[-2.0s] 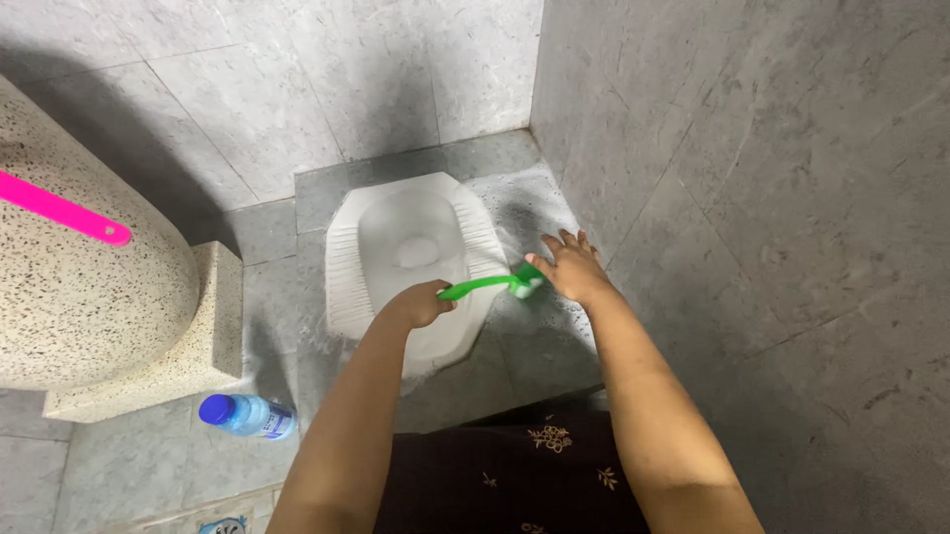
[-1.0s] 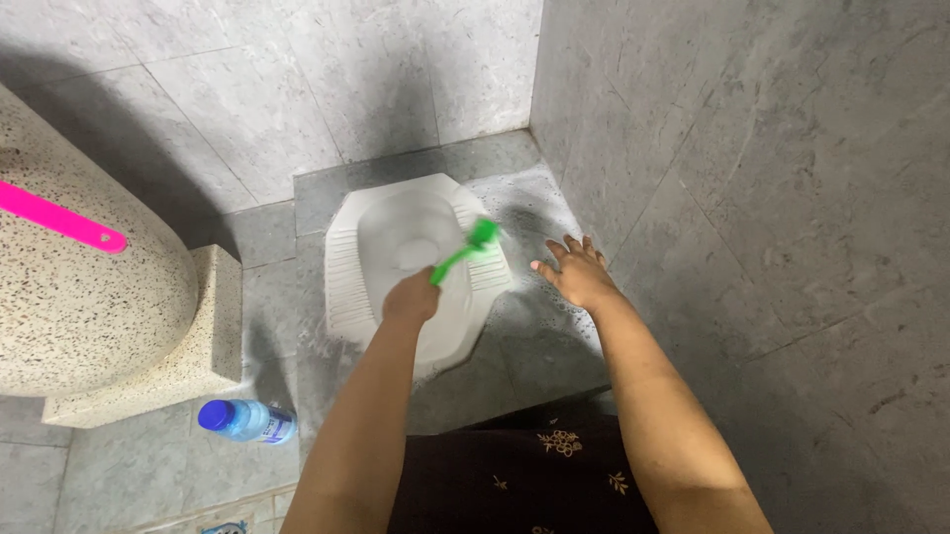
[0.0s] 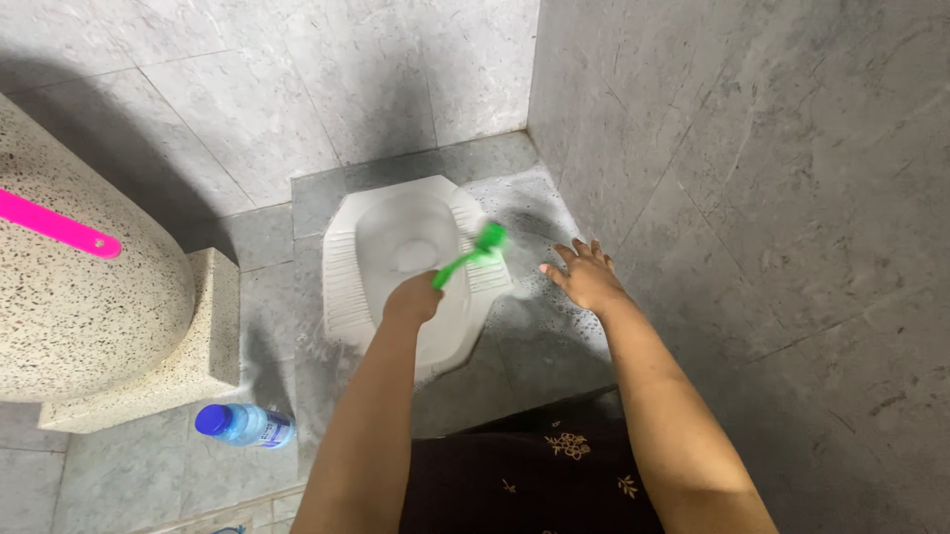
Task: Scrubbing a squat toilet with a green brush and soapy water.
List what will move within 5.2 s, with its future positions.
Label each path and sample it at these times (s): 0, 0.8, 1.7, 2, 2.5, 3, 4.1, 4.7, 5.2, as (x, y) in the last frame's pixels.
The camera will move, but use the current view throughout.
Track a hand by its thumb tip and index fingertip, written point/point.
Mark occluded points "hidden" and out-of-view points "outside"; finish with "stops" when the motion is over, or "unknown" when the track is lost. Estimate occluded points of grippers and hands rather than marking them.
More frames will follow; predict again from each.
green toilet brush: (469, 257) (504, 283) (476, 250) (492, 256) (495, 254) (500, 261) (494, 239) (476, 227) (489, 233)
left hand: (441, 290)/(439, 278) (464, 311)/(468, 292) (454, 290)/(453, 268) (460, 292)/(457, 271) (469, 291)/(464, 269) (467, 293)/(463, 273) (469, 276)/(459, 273) (466, 263)/(457, 266) (472, 267)/(464, 266)
right hand: (541, 268)/(557, 244) (548, 267)/(566, 245) (557, 274)/(575, 252) (553, 277)/(571, 253) (549, 281)/(566, 255) (556, 299)/(574, 254) (555, 279)/(577, 241) stops

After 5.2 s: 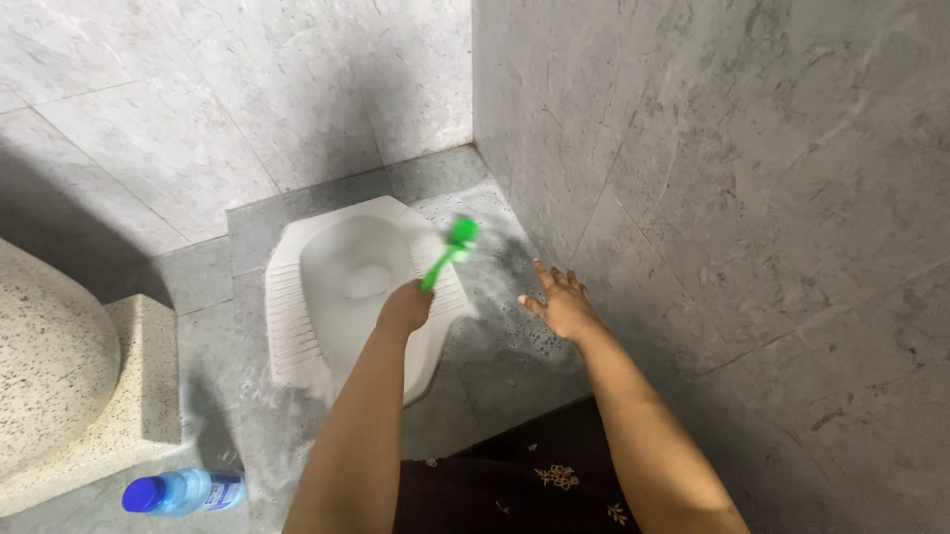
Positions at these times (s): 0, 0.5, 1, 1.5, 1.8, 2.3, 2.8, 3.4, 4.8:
green toilet brush: (448, 254) (443, 285) (423, 330) (407, 310) (445, 320) (468, 331) (480, 329) (472, 314) (458, 294)
left hand: (433, 291)/(426, 289) (410, 320)/(408, 314) (387, 361)/(385, 352) (371, 349)/(365, 337) (408, 354)/(403, 352) (417, 355)/(418, 345) (431, 353)/(436, 335) (427, 341)/(429, 325) (421, 332)/(422, 310)
right hand: (518, 299)/(539, 259) (483, 299)/(504, 257) (436, 309)/(452, 261) (457, 305)/(473, 260) (479, 315)/(494, 268) (509, 295)/(535, 259) (518, 296)/(542, 257) (516, 303)/(536, 260) (520, 296)/(544, 256)

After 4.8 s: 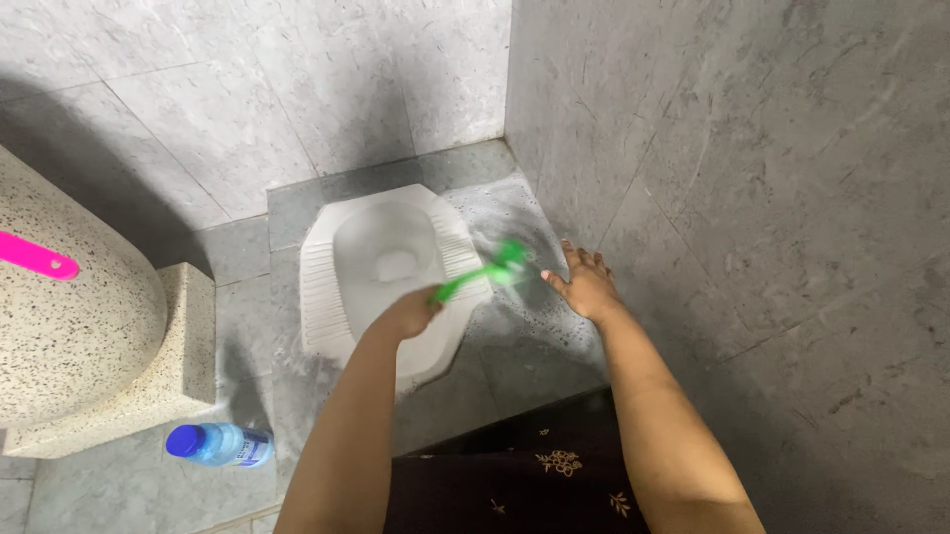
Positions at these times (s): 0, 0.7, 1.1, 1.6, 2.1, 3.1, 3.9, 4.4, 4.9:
green toilet brush: (479, 271) (513, 294) (481, 263) (482, 258) (469, 261) (474, 294) (473, 264) (467, 251) (469, 250)
left hand: (441, 305)/(444, 285) (469, 312)/(471, 297) (451, 295)/(446, 276) (449, 293)/(445, 273) (434, 295)/(429, 274) (428, 318)/(430, 304) (442, 296)/(439, 278) (444, 288)/(440, 279) (442, 287)/(436, 283)
right hand: (541, 275)/(566, 238) (539, 277)/(562, 241) (543, 276)/(567, 241) (539, 282)/(559, 246) (534, 280)/(555, 245) (508, 271)/(529, 237) (527, 277)/(549, 240) (544, 279)/(567, 245) (548, 277)/(570, 243)

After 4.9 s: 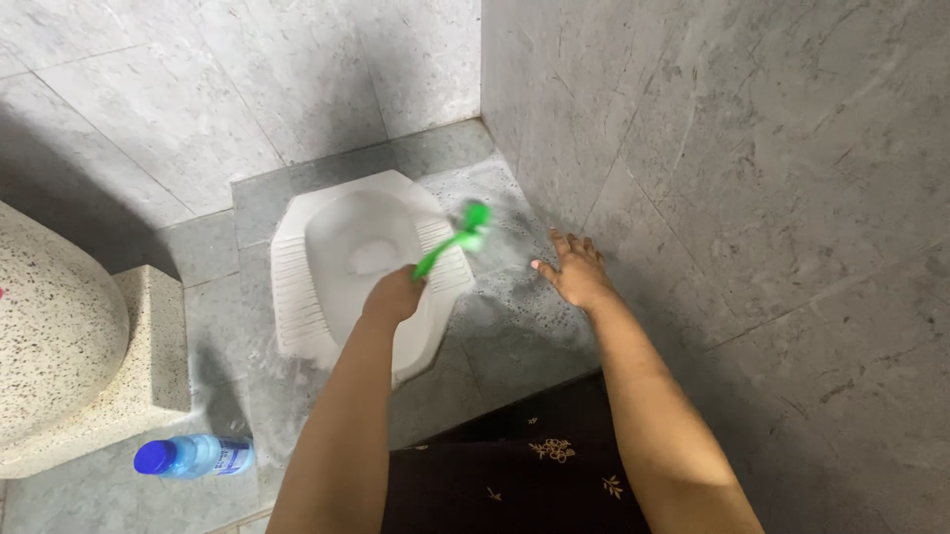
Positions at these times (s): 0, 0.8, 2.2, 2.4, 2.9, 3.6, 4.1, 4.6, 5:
green toilet brush: (451, 240) (485, 279) (453, 309) (448, 292) (424, 268) (474, 288) (452, 265) (443, 247) (501, 270)
left hand: (425, 280)/(420, 276) (433, 298)/(432, 285) (400, 343)/(392, 331) (406, 327)/(394, 311) (393, 306)/(384, 295) (431, 318)/(431, 298) (413, 303)/(407, 284) (417, 292)/(407, 285) (466, 302)/(461, 291)
right hand: (533, 265)/(554, 228) (535, 255)/(559, 216) (474, 271)/(494, 229) (472, 269)/(494, 229) (496, 270)/(517, 230) (509, 267)/(532, 230) (515, 269)/(538, 231) (526, 279)/(547, 242) (514, 299)/(520, 254)

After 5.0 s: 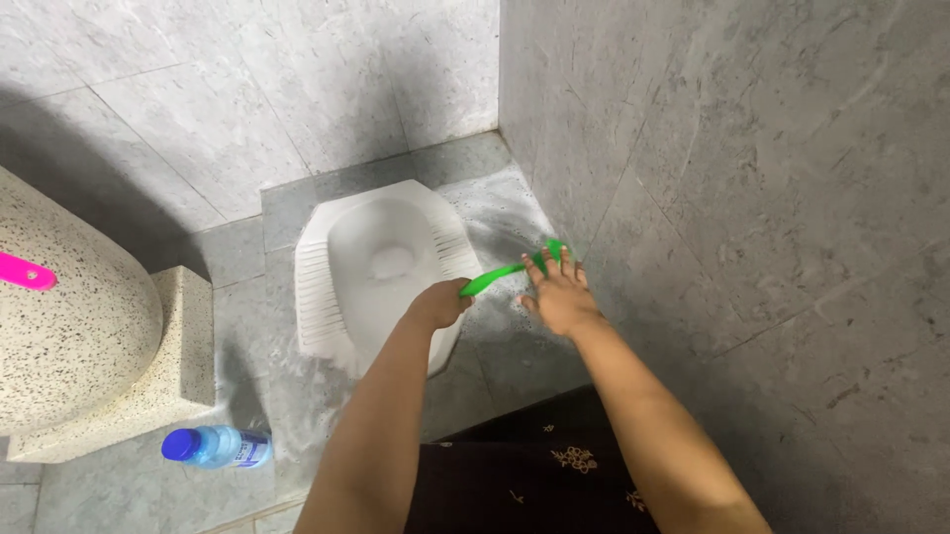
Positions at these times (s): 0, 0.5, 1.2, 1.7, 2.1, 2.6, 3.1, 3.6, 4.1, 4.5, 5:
green toilet brush: (508, 270) (507, 260) (463, 247) (503, 242) (484, 255) (498, 235) (511, 240) (486, 287) (474, 293) (470, 279) (520, 253)
left hand: (472, 300)/(469, 290) (472, 290)/(466, 286) (461, 299)/(448, 290) (446, 351)/(431, 305) (419, 314)/(394, 268) (421, 311)/(404, 260) (416, 317)/(395, 266) (441, 312)/(414, 255) (430, 325)/(401, 269) (432, 314)/(410, 260) (452, 306)/(435, 250)
right hand: (519, 297)/(526, 254) (543, 292)/(561, 255) (476, 294)/(483, 282) (525, 283)/(533, 276) (516, 290)/(519, 276) (517, 272)/(527, 266) (525, 281)/(539, 271) (517, 324)/(522, 309) (512, 323)/(517, 312) (502, 311)/(509, 299) (534, 293)/(538, 289)

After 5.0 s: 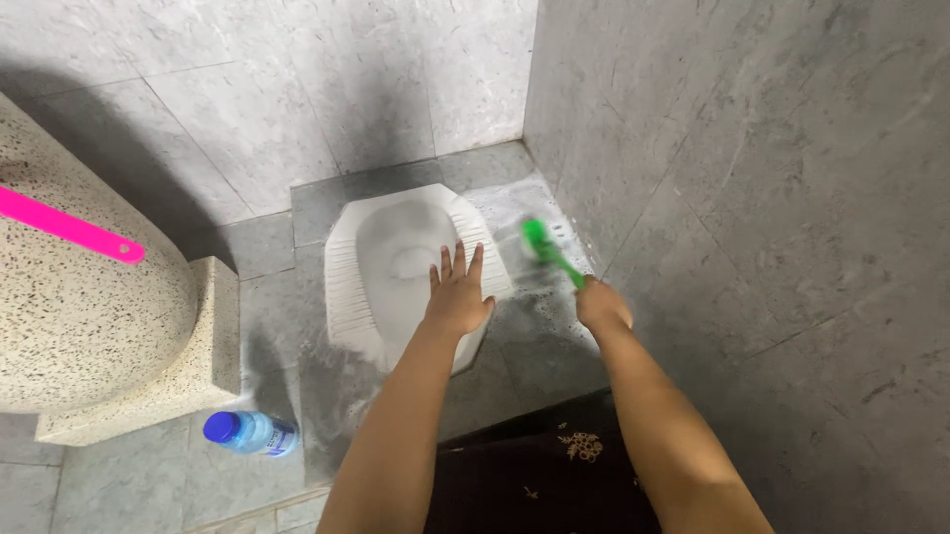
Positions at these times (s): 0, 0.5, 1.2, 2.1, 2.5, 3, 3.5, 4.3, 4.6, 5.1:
green toilet brush: (555, 254) (532, 257) (547, 257) (504, 272) (505, 271) (514, 263) (535, 258) (507, 263) (526, 260) (531, 259)
left hand: (494, 300)/(479, 245) (476, 293)/(452, 240) (481, 295)/(463, 242) (475, 303)/(458, 251) (461, 303)/(439, 253) (461, 303)/(438, 253) (462, 300)/(439, 251) (465, 300)/(442, 251) (467, 301)/(444, 252) (485, 299)/(465, 251)
right hand: (568, 293)/(571, 289) (571, 293)/(576, 285) (575, 290)/(584, 282) (545, 303)/(546, 293) (542, 299)/(546, 293) (543, 295)/(547, 289) (556, 292)/(561, 289) (543, 292)/(548, 286) (561, 289)/(566, 286) (568, 291)/(572, 283)

